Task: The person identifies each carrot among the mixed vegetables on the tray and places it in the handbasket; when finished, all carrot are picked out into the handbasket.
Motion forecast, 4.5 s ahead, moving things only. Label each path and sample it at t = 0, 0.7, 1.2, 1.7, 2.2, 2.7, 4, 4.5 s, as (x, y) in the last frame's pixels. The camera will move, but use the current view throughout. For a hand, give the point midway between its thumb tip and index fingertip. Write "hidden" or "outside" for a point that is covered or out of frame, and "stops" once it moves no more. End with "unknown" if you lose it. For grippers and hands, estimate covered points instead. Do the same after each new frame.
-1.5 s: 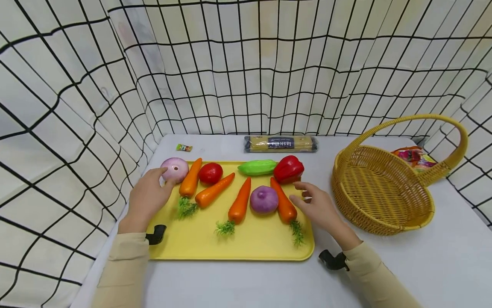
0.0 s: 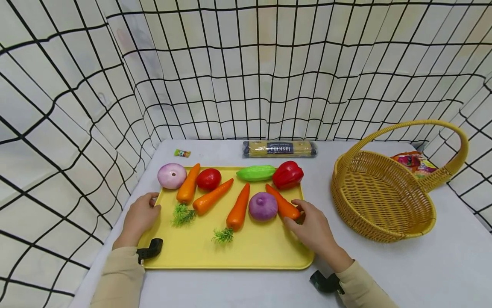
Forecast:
orange carrot with green top: (284, 204) (307, 184) (339, 181) (372, 188) (388, 188) (381, 182) (359, 198) (357, 198)
right hand: (279, 210) (309, 189) (345, 183) (381, 183) (399, 184) (385, 182) (352, 202) (350, 203)

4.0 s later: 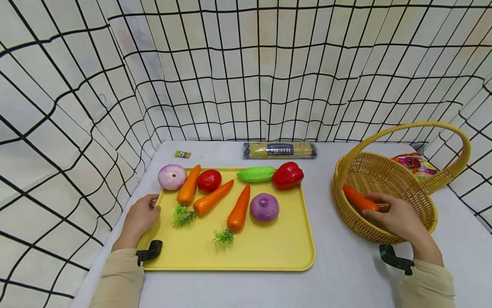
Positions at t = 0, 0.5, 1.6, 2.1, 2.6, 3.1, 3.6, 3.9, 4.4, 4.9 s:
dark purple onion: (264, 208) (264, 208) (264, 208) (264, 208) (264, 208) (264, 208) (268, 200) stops
right hand: (352, 203) (350, 204) (366, 183) (313, 192) (269, 200) (241, 214) (237, 214) (228, 215) (220, 216) (227, 222)

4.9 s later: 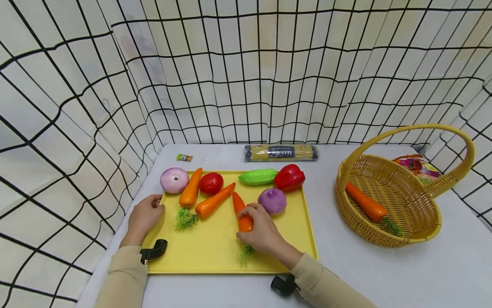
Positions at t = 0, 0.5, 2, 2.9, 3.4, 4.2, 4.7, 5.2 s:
orange carrot with green top: (242, 213) (247, 207) (322, 185) (355, 184) (381, 190) (388, 186) (380, 192) (377, 194)
right hand: (229, 225) (238, 216) (318, 191) (363, 186) (394, 185) (393, 187) (383, 192) (377, 194)

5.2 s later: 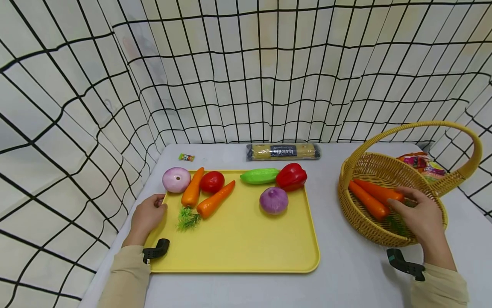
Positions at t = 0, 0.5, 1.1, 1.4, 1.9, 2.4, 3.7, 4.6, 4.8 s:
right hand: (381, 192) (382, 192) (387, 184) (370, 181) (315, 192) (265, 210) (201, 210) (195, 201) (197, 203)

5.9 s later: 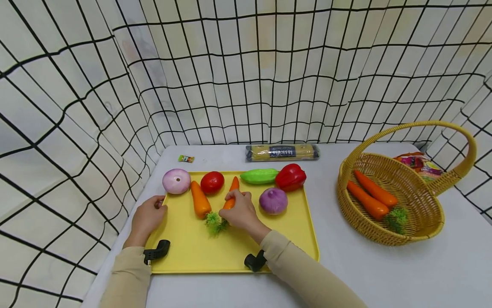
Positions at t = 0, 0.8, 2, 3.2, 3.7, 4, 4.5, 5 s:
orange carrot with green top: (231, 194) (222, 184) (225, 170) (266, 180) (299, 181) (319, 179) (347, 179) (370, 181)
orange carrot with green top: (200, 200) (208, 203) (212, 211) (209, 215) stops
right hand: (215, 206) (219, 188) (223, 181) (271, 183) (305, 182) (325, 180) (355, 178) (381, 180)

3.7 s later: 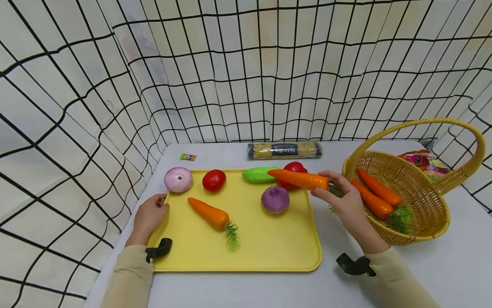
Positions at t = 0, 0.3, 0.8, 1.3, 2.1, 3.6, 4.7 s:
orange carrot with green top: (301, 180) (322, 178) (350, 178) (374, 180) (402, 178) (396, 188) (396, 188)
right hand: (307, 181) (327, 179) (359, 177) (385, 179) (411, 176) (405, 182) (326, 186)

